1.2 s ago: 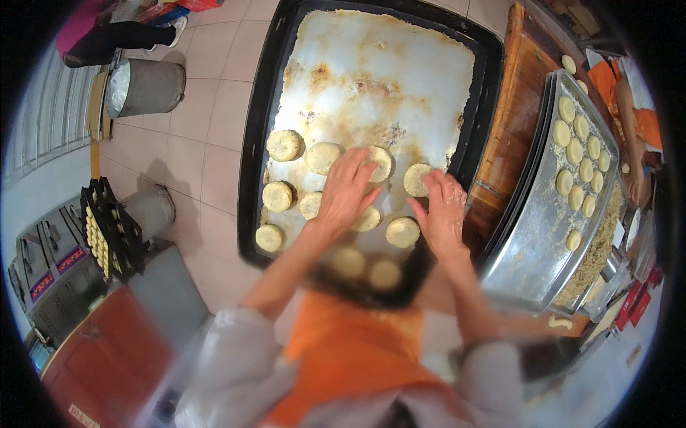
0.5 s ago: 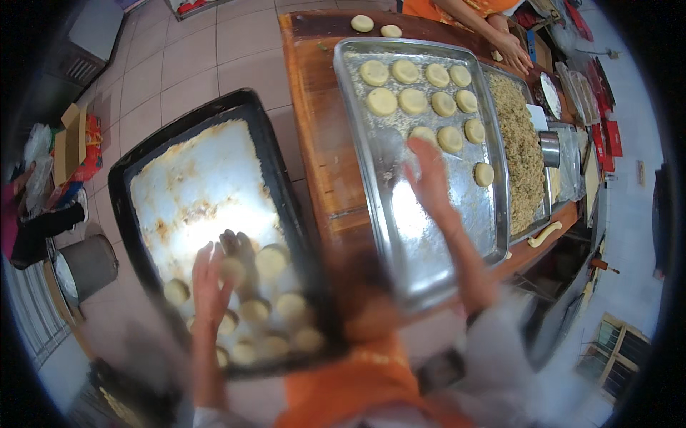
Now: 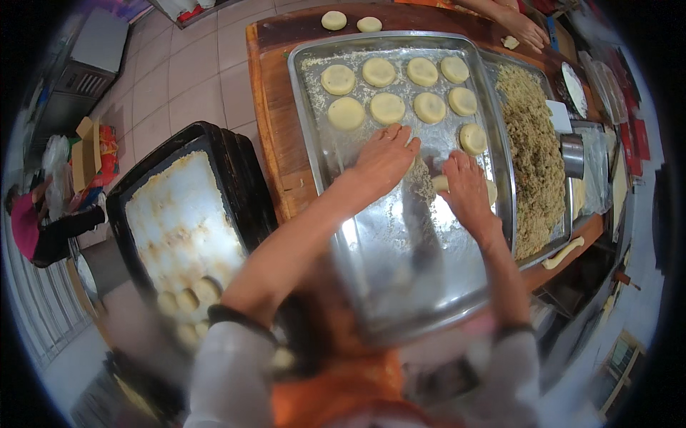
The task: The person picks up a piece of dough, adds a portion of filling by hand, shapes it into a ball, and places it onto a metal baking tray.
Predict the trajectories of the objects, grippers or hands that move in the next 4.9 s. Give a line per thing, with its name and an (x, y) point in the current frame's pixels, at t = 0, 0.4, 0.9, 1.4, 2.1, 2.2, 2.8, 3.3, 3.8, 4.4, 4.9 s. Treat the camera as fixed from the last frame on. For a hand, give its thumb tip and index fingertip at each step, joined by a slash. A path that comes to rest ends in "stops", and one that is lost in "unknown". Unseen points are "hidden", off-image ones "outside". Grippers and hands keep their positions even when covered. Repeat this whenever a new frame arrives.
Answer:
round dough cake: (405, 180) (409, 201) (128, 273) (138, 277) (153, 270) (153, 270) (153, 270) (153, 270) (153, 270) (145, 271) (150, 275)
round dough cake: (442, 184) (463, 207) (267, 255) (169, 264) stops
round dough cake: (346, 113) (346, 113) (346, 113) (346, 113) (346, 113) (346, 113) (324, 150) (302, 188) (144, 233) (145, 235) (144, 240)
round dough cake: (490, 193) (490, 193) (490, 193) (490, 193) (490, 193) (490, 193) (481, 214) (446, 228) (235, 228) (126, 215) (126, 215)
left hand: (397, 161)/(409, 144) (394, 210)/(394, 191) (156, 263)/(145, 255) (170, 265)/(150, 251) (160, 271)/(146, 256) (166, 249)/(155, 233) (348, 123)/(364, 110) (298, 209)/(288, 186) (156, 244)/(137, 231) (169, 270)/(151, 257) (155, 291)/(146, 280)
right hand: (443, 186)/(444, 164) (456, 209)/(458, 192) (278, 258)/(276, 234) (191, 266)/(172, 251) (316, 235)/(309, 208) (455, 196)/(457, 170) (484, 222)/(486, 209) (448, 234)/(445, 216) (247, 230)/(246, 204) (140, 209)/(129, 197) (153, 232)/(154, 222)

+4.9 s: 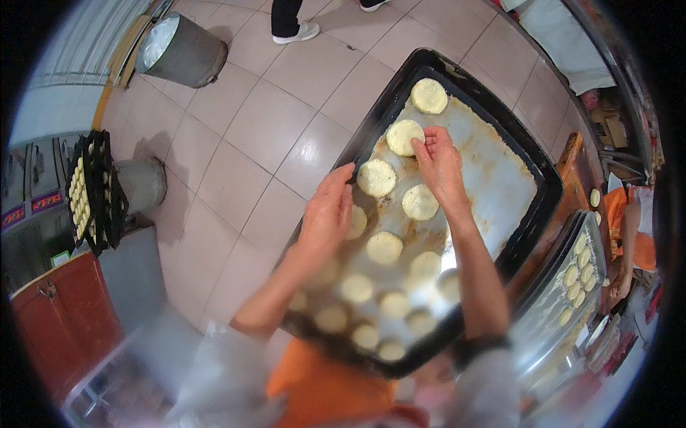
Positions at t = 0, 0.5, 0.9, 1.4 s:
left hand: (348, 192)/(351, 168) (346, 229)/(347, 209) (390, 256)/(398, 232) (413, 278)/(425, 256)
right hand: (414, 141)/(421, 133) (422, 197)/(427, 186) (434, 222)/(444, 207) (468, 270)/(476, 253)

